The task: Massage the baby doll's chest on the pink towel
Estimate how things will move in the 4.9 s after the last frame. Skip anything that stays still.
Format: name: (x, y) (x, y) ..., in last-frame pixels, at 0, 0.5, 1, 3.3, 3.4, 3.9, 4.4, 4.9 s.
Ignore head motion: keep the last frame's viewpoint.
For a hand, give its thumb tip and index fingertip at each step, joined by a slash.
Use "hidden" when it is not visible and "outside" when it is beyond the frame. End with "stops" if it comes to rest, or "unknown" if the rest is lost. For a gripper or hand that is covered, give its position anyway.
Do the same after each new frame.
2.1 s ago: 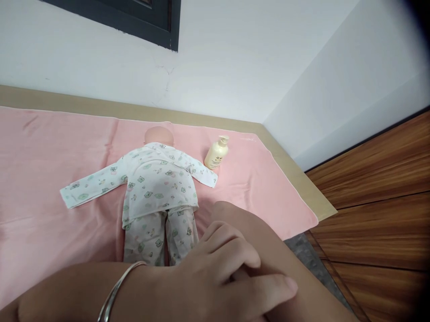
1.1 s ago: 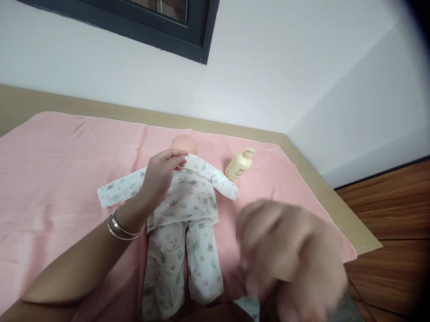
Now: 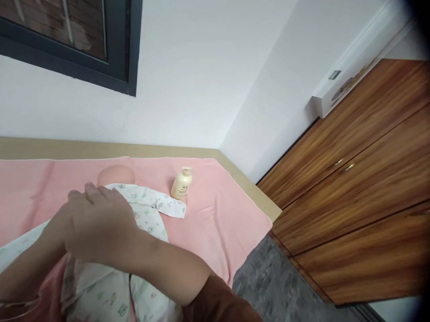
right hand: (74, 221)/(75, 202) (102, 216)/(94, 203) (137, 190)/(128, 181) (96, 205)/(103, 185) (108, 197)/(108, 181) (102, 207)/(105, 177) (103, 224)/(90, 206) (110, 212)/(110, 197)

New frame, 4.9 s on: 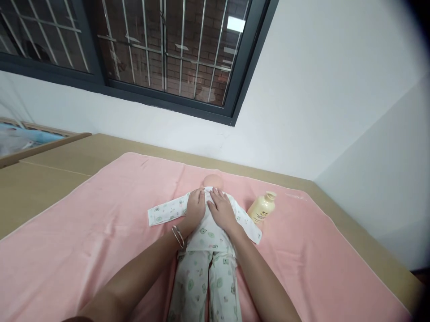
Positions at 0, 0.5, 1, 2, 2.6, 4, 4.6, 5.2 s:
left hand: (202, 191)/(206, 190) (201, 191)/(206, 192) (207, 199)/(209, 194) (209, 201)/(207, 194) (212, 205)/(212, 204) (211, 201)/(211, 193) (212, 201)/(212, 196) (213, 204)/(213, 199)
right hand: (209, 202)/(209, 191) (215, 200)/(217, 192) (217, 203)/(212, 196) (214, 207)/(216, 199) (218, 202)/(219, 194) (220, 202)/(219, 194) (218, 205)/(217, 198) (220, 202)/(219, 194)

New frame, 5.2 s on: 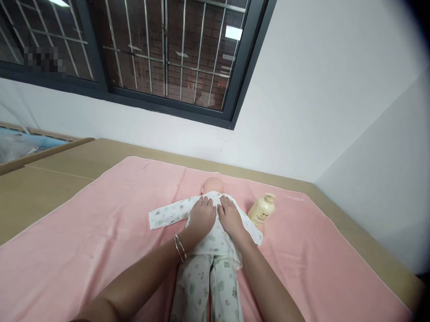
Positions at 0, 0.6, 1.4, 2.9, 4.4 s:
left hand: (214, 206)/(213, 201) (213, 204)/(213, 199) (212, 205)/(211, 196) (211, 205)/(209, 208) (206, 199)/(210, 194)

